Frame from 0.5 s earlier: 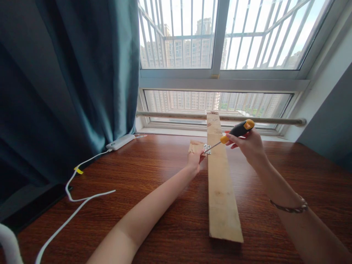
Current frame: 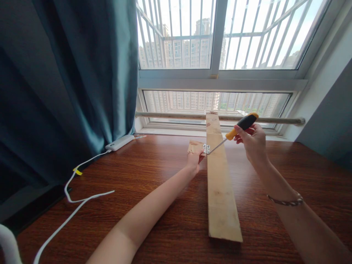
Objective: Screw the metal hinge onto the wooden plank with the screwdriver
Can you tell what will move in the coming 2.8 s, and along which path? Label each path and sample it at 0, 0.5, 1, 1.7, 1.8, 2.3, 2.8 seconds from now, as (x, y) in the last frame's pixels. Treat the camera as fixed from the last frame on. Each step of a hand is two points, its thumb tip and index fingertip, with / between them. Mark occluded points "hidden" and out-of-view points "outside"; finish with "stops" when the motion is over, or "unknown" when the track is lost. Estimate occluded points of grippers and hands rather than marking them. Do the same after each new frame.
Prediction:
black and yellow screwdriver: (234, 132) (243, 152) (239, 165) (235, 165) (232, 158) stops
right hand: (236, 126)/(242, 126) (236, 143)/(243, 144) (232, 157)/(236, 157) (229, 159)/(237, 159) (231, 156)/(238, 156) (204, 146)/(204, 145) (204, 145)/(204, 145)

